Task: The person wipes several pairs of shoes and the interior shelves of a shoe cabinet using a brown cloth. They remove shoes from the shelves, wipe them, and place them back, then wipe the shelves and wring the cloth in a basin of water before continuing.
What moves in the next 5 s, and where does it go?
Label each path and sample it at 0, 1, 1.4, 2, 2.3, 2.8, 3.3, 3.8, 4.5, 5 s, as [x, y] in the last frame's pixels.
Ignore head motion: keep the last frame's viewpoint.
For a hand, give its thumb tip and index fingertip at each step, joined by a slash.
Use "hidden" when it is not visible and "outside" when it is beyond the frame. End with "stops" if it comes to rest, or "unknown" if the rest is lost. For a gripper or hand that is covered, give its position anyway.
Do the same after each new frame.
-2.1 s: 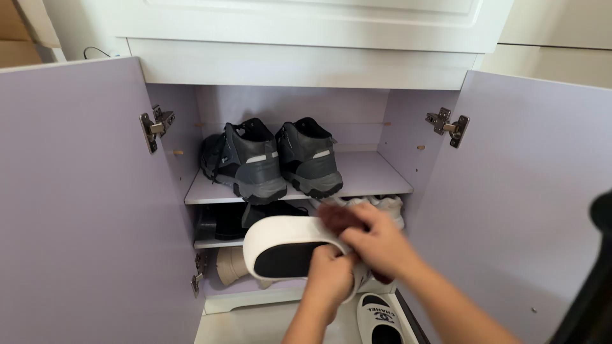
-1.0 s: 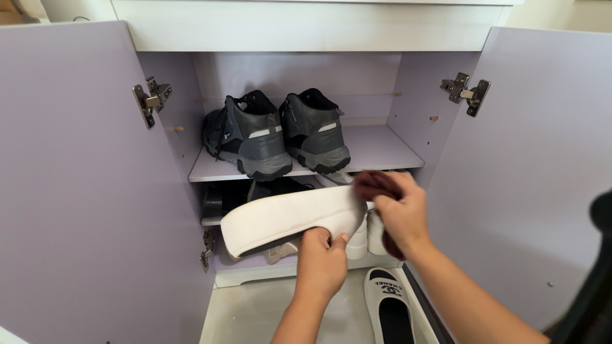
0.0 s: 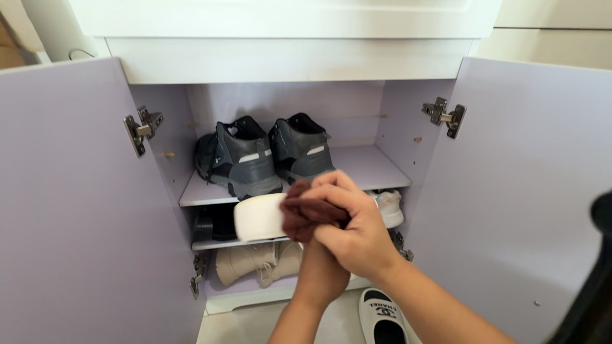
white Chanel slide sandal: [273, 218] [275, 168] [279, 148] [297, 149] [308, 128] [285, 150] [280, 168] [280, 170] [297, 202] [290, 201]
brown cloth: [308, 212] [296, 144] [404, 123] [411, 97] [354, 163] [327, 135] [342, 191] [329, 193] [384, 211] [337, 261]
left hand: [352, 241]/[356, 225] [352, 187]/[361, 165] [335, 164]/[322, 129] [277, 101]/[302, 113] [262, 136]/[293, 107] [266, 189]/[276, 167] [267, 192]/[267, 176] [268, 205]/[267, 184] [263, 187]/[286, 177] [282, 189]/[300, 169]
right hand: [325, 230]/[305, 212] [322, 143]/[283, 122] [404, 114]/[374, 88] [418, 95]/[413, 78] [360, 183]/[364, 150] [325, 146]/[339, 107] [336, 171]/[338, 146] [323, 152]/[332, 130] [383, 159]/[374, 162] [354, 218]/[349, 193]

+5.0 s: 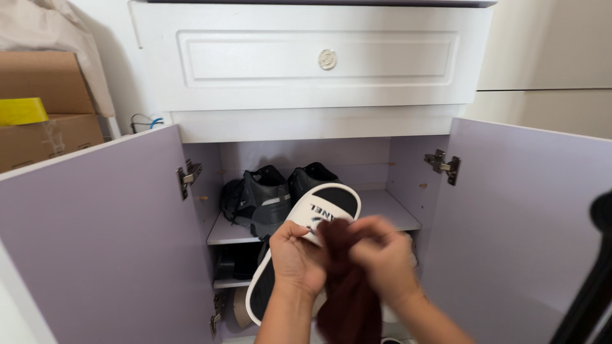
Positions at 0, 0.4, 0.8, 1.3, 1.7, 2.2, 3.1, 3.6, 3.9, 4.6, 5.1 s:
white Chanel slide sandal: [306, 239] [308, 242] [350, 232] [398, 198] [397, 199] [379, 195] [360, 247] stops
white Chanel slide sandal: [390, 341] [390, 341] [390, 341] [390, 341] [390, 341] [390, 341] [390, 341] [390, 341] outside outside outside
brown cloth: [346, 282] [335, 209] [402, 278] [420, 290] [414, 254] [390, 238] [396, 320] outside outside [340, 338] [313, 337]
left hand: [302, 221]/[316, 206] [286, 205]/[330, 198] [338, 227]/[352, 213] [376, 188]/[378, 179] [385, 216]/[372, 205] [379, 222]/[361, 208] [369, 261]/[363, 258] outside outside outside/[338, 337] outside/[295, 332]
right hand: [359, 245]/[355, 225] [336, 242]/[326, 230] [414, 255]/[407, 239] [392, 231]/[396, 241] [390, 202]/[390, 214] [381, 197]/[381, 206] [416, 291]/[404, 288] outside outside outside/[334, 339] [317, 331]/[312, 306]

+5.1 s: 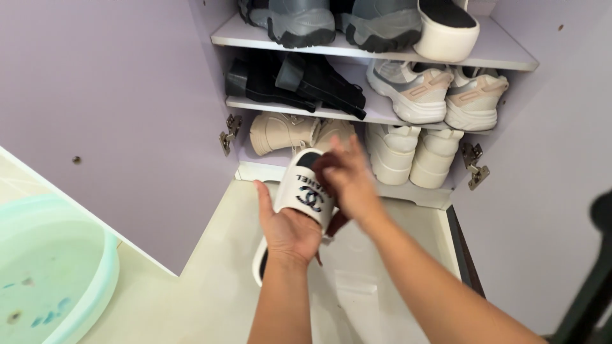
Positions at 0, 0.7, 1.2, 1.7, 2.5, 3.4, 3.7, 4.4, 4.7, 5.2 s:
white Chanel slide sandal: [300, 205] [280, 196] [262, 188] [275, 186] [292, 178] [265, 149] [270, 145] [284, 138] [311, 138] [300, 149]
brown cloth: [327, 177] [308, 156] [324, 156] [312, 150] [326, 168] [339, 173] [320, 158] [342, 209] [354, 221] [354, 213]
left hand: [257, 180]/[305, 165] [261, 155]/[308, 145] [278, 142]/[299, 144] [287, 143]/[300, 150] [263, 147]/[301, 127] [234, 169]/[253, 147] [265, 171]/[268, 150] [269, 141]/[276, 114] [297, 116]/[328, 137] [288, 149]/[314, 151]
right hand: [333, 172]/[333, 146] [313, 172]/[309, 152] [334, 152]/[327, 142] [320, 150]/[328, 128] [322, 149]/[321, 123] [378, 91]/[345, 92] [322, 149]/[324, 121] [320, 175]/[332, 141] [350, 144]/[346, 151] [343, 138]/[337, 151]

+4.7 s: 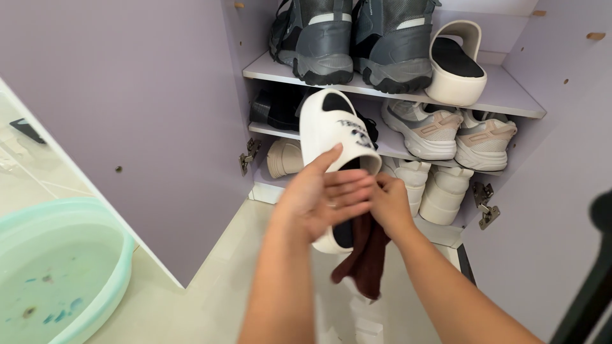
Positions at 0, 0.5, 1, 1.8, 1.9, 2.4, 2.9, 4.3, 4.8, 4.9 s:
white Chanel slide sandal: [337, 167] [324, 177] [315, 175] [316, 192] [320, 187] [340, 204] [337, 192] [296, 158] [286, 155] [294, 160]
brown cloth: [365, 250] [366, 242] [358, 237] [343, 222] [353, 237] [349, 195] [339, 154] [378, 134] [365, 132] [317, 134]
left hand: [319, 147]/[345, 167] [310, 176]/[331, 179] [309, 171]/[329, 176] [306, 177]/[333, 191] [315, 170]/[334, 191] [334, 213]/[319, 200] [341, 196]/[321, 192] [263, 154]/[301, 141] [255, 157]/[294, 138] [264, 159]/[305, 142]
right hand: [365, 176]/[360, 182] [359, 170]/[353, 182] [318, 155]/[318, 137] [353, 198]/[338, 188] [381, 202]/[367, 196] [354, 166]/[349, 151] [330, 136]/[353, 93] [397, 140]/[395, 119] [383, 128]/[376, 100] [330, 149]/[326, 113]

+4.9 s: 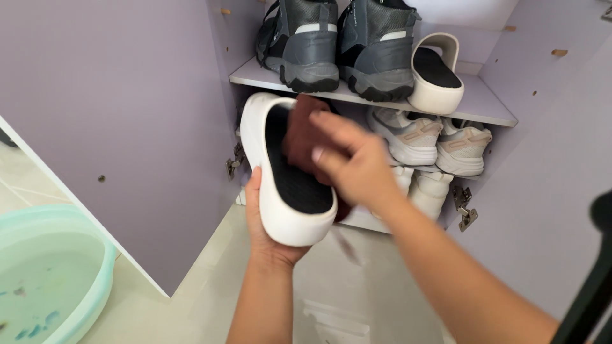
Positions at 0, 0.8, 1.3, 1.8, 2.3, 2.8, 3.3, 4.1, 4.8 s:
white Chanel slide sandal: [285, 167] [292, 185] [307, 162] [333, 151] [347, 118] [425, 83] [548, 77] [529, 60] [512, 84]
brown cloth: [308, 141] [327, 210] [379, 130] [374, 186] [377, 165] [465, 202] [569, 176] [558, 143] [491, 178]
left hand: [255, 166]/[295, 149] [262, 178]/[297, 176] [277, 158]/[315, 157] [305, 154]/[335, 162] [318, 125]/[347, 132] [378, 97]/[412, 108] [503, 62]/[514, 99] [561, 104]/[479, 72] [502, 124]/[499, 91]
right hand: [321, 157]/[317, 121] [292, 164]/[278, 162] [399, 77]/[396, 38] [368, 152]/[349, 152] [383, 132]/[366, 128] [479, 102]/[440, 119] [584, 86]/[568, 95] [591, 62]/[593, 59] [535, 120]/[538, 109]

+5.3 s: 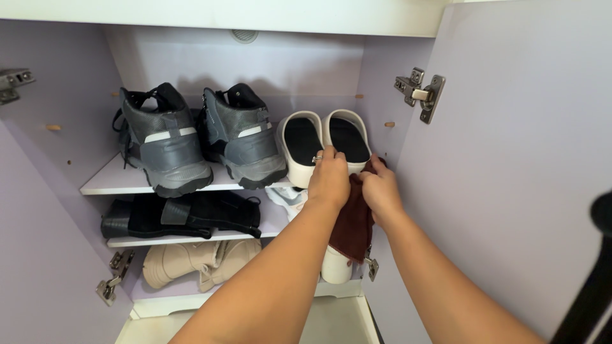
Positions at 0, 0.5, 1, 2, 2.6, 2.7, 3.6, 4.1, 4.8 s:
brown cloth: [354, 218] [352, 260] [354, 271] [348, 278] [354, 277] [353, 280] [340, 320] [313, 342] [320, 298]
pair of white and pink sneakers: [295, 201] [295, 201] [295, 201] [314, 219] [323, 244] [325, 256] outside outside outside
left hand: [339, 176]/[341, 159] [316, 216]/[308, 219] [332, 203]/[299, 185] [336, 224]/[332, 185] [354, 232]/[324, 210] [350, 240]/[322, 214] outside outside outside
right hand: [361, 173]/[372, 155] [370, 216]/[371, 198] [347, 222]/[364, 204] [343, 240]/[353, 219] [361, 237]/[359, 228] [361, 238]/[358, 229] [343, 266]/[339, 259] [314, 286]/[319, 285] [350, 271]/[340, 259]

